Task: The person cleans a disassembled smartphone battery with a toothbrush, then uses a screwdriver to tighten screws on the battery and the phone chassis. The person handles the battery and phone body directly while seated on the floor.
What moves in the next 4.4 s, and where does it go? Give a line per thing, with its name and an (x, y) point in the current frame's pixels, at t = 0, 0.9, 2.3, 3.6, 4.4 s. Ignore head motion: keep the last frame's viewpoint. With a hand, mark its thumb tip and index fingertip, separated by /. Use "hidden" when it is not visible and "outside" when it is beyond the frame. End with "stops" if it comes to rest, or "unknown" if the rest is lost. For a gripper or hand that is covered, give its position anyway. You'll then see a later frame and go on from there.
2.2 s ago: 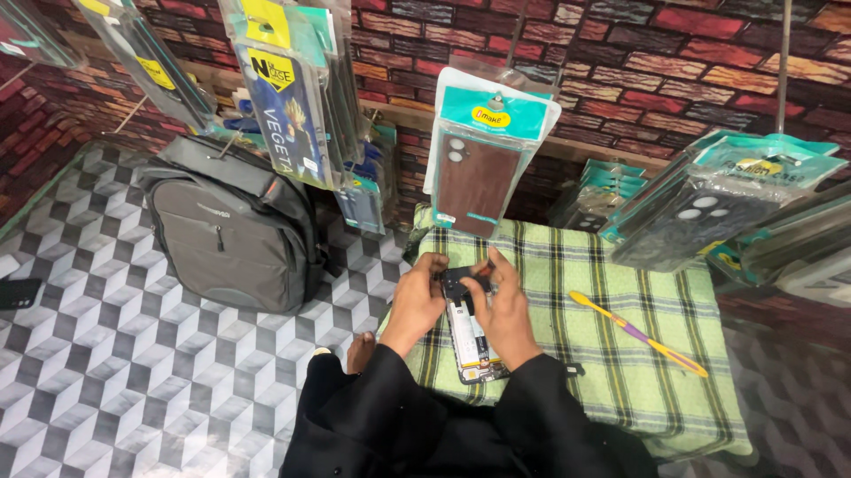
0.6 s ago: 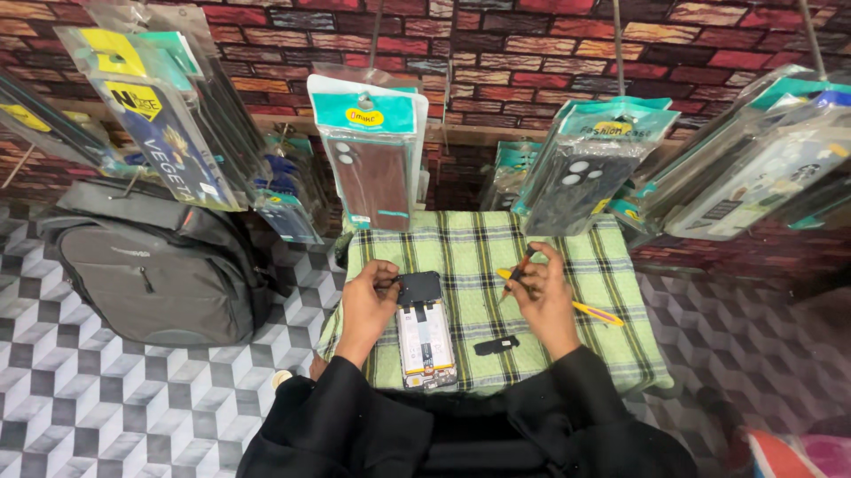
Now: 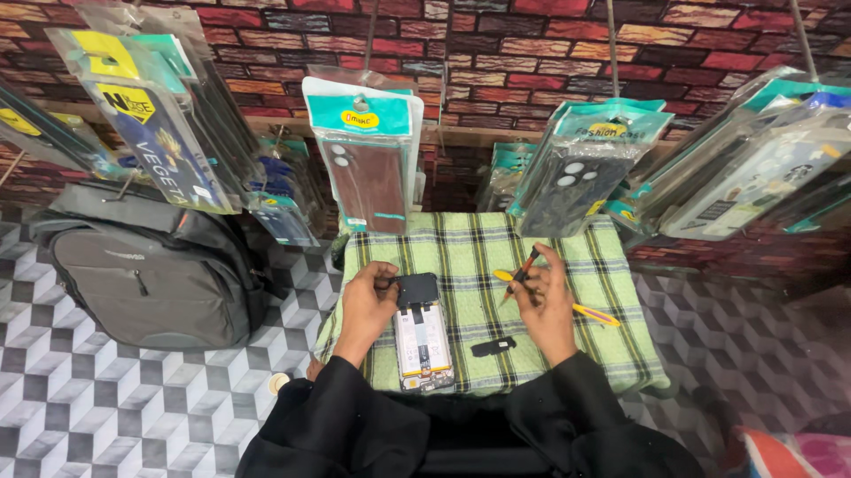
opened smartphone with exposed battery: (422, 332) (430, 334) (444, 335) stops
small orange and black screwdriver: (521, 274) (504, 273) (452, 248) stops
left hand: (395, 287)/(393, 271) (396, 300)/(399, 272) (411, 297)/(414, 271) stops
right hand: (518, 288)/(534, 251) (503, 314)/(495, 297) (455, 274)/(437, 266) (444, 263)/(471, 228) (442, 264)/(468, 230)

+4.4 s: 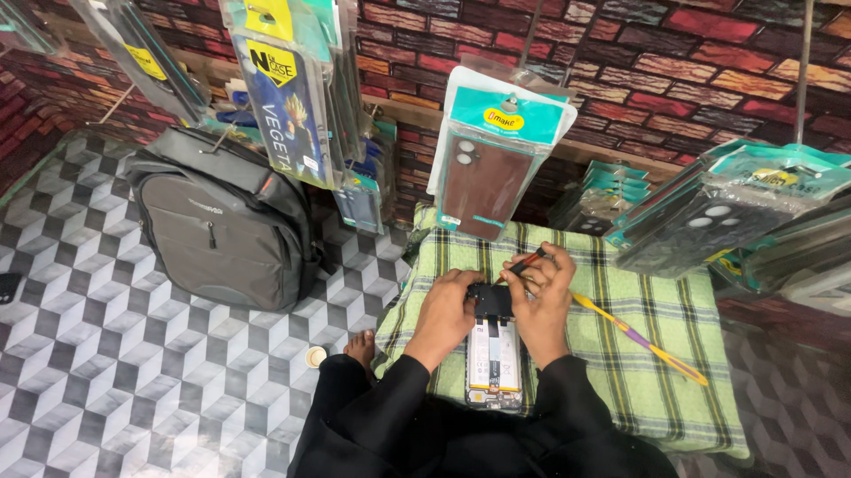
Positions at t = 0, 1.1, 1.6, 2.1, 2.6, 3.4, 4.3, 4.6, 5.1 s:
opened smartphone with exposed battery: (493, 345) (491, 346) (491, 345) (485, 339) (481, 324) (483, 315) stops
small orange and black screwdriver: (524, 264) (508, 266) (539, 261) (594, 298) (559, 335) (563, 336) (511, 335) stops
small black phone speaker cover: (545, 373) (545, 373) (545, 373) (545, 373) (545, 363) (545, 369) (487, 378) stops
left hand: (466, 302)/(481, 278) (466, 301)/(478, 274) (467, 303)/(475, 274) (475, 414)/(481, 296) (484, 392)/(480, 292) (475, 366)/(470, 324) (476, 374)/(474, 342) (475, 374)/(475, 350) (477, 373)/(478, 352)
right hand: (508, 274)/(544, 245) (500, 282)/(529, 257) (524, 272)/(560, 243) (594, 329)/(584, 313) (550, 366)/(551, 351) (544, 362)/(548, 348) (503, 370)/(497, 353) stops

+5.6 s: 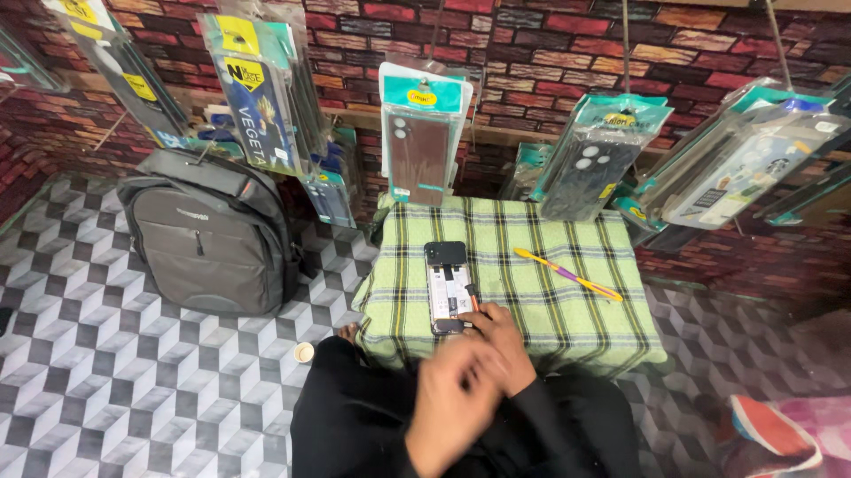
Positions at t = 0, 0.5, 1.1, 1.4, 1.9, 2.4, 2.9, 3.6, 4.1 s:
small orange and black screwdriver: (473, 300) (470, 299) (470, 294) (472, 295) (472, 295) (469, 300) (460, 307) (509, 295) (480, 321)
left hand: (497, 368)/(495, 358) (562, 450)/(557, 437) (580, 474)/(571, 461) (585, 477)/(574, 466) (544, 439)/(534, 434) (438, 343)/(436, 318) (436, 339)/(434, 326) (451, 353)/(450, 336) (447, 354)/(451, 326)
right hand: (471, 336)/(464, 316) (476, 331)/(463, 314) (477, 326)/(463, 311) (476, 326)/(464, 312) (472, 330)/(462, 313) (472, 335)/(459, 317) (475, 337)/(456, 321) (502, 319)/(527, 268) (472, 325)/(472, 309)

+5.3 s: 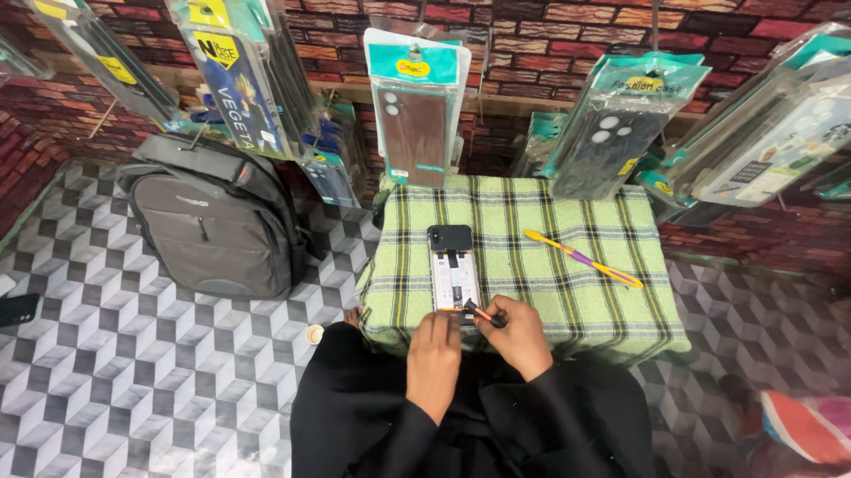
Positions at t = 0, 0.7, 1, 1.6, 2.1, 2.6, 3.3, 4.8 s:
opened smartphone with exposed battery: (453, 272) (449, 272) (446, 273) (437, 283) (436, 276) (436, 275) (436, 280) (433, 289)
small orange and black screwdriver: (485, 315) (486, 304) (484, 302) (485, 311) (484, 315) (485, 315) (485, 315) (564, 267)
left hand: (452, 342)/(450, 316) (452, 331)/(452, 321) (433, 317)/(421, 299) (438, 326)/(446, 320) (440, 323)/(442, 319) (445, 320)/(444, 318) (440, 328)/(442, 319) (443, 327)/(446, 324)
right hand: (479, 320)/(489, 320) (469, 315)/(467, 314) (466, 310)/(464, 311) (465, 317)/(468, 321) (462, 317)/(469, 324) (464, 313)/(466, 321) (465, 317)/(470, 324) (562, 284)/(577, 243)

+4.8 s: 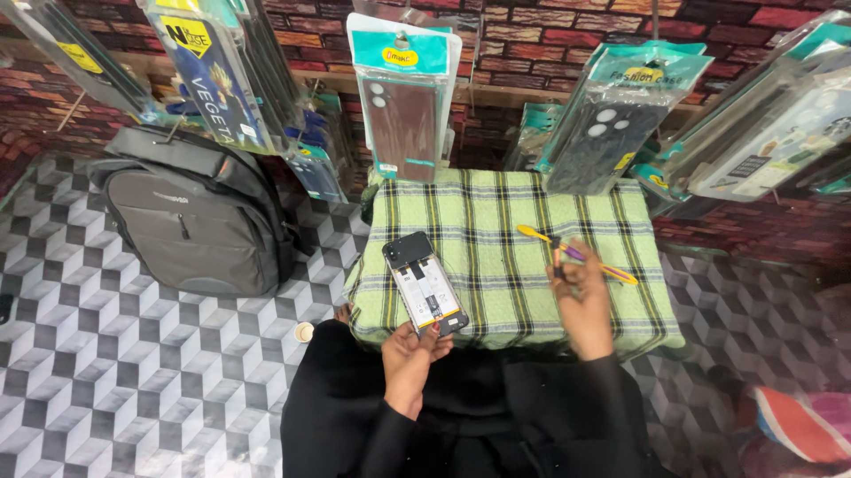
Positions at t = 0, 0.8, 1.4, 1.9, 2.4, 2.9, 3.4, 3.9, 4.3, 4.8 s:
small orange and black screwdriver: (557, 262) (559, 253) (558, 250) (559, 252) (551, 258) (514, 272) (478, 296) (480, 296) (494, 282) (463, 295)
right hand: (555, 279)/(570, 238) (548, 259)/(583, 230) (547, 259)/(580, 229) (550, 259)/(581, 227) (531, 278)/(531, 272) (498, 292)/(497, 285) (464, 322)/(463, 314) (470, 317)/(462, 310) (488, 297)/(508, 246) (460, 323)/(459, 311)

